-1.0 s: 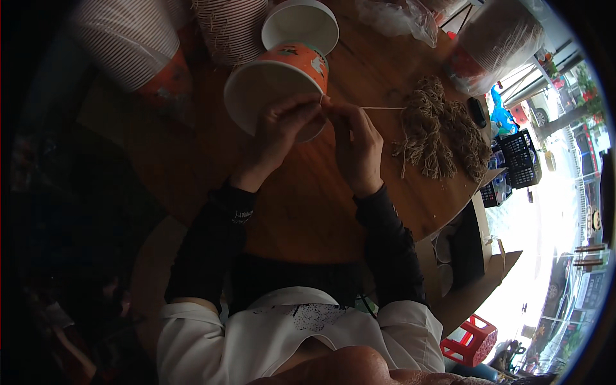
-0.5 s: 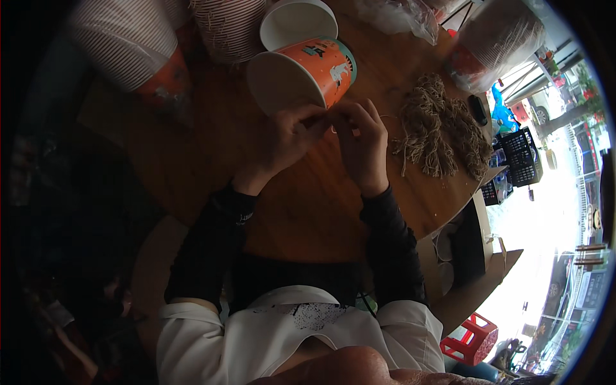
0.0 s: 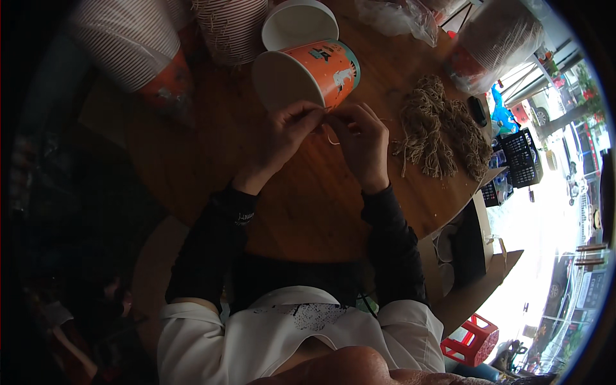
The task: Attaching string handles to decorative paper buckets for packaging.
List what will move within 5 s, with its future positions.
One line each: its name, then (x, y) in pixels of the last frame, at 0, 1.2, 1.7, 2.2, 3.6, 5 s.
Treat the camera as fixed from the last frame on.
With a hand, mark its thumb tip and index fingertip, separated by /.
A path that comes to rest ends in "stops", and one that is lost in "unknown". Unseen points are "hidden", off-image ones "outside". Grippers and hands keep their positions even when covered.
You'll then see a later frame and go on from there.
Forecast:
orange decorated paper bucket: (307, 76) (308, 77) (309, 74) (309, 71) (317, 80) (265, 182)
piece of jute string: (331, 141) (343, 128) (326, 137) (335, 134) (339, 146) (363, 74)
left hand: (317, 113)/(326, 113) (317, 118)/(322, 120) (312, 108)/(319, 106) (311, 110)/(318, 102) (318, 120)/(326, 113) (304, 112)/(297, 109)
right hand: (331, 119)/(333, 112) (329, 124)/(331, 116) (326, 115)/(325, 107) (337, 111)/(336, 107) (349, 110)/(347, 111) (407, 52)/(408, 50)

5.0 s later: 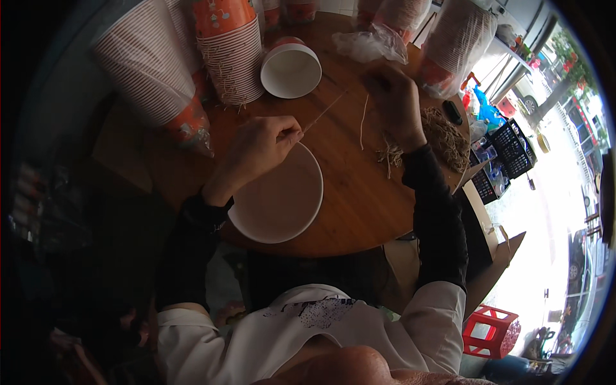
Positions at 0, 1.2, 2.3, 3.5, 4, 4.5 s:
orange decorated paper bucket: (276, 191) (305, 176) (308, 160) stops
piece of jute string: (337, 100) (354, 91) (358, 162) (345, 198) (349, 197) (353, 179)
left hand: (300, 134)/(295, 132) (311, 136)/(314, 131) (321, 217)/(337, 224) (333, 244)/(322, 249) (330, 235)/(329, 234) (317, 197)/(327, 176)
right hand: (365, 78)/(367, 76) (380, 72)/(378, 70) (374, 167)/(366, 177) (340, 241)/(338, 240) (337, 242)/(337, 235) (347, 204)/(343, 205)

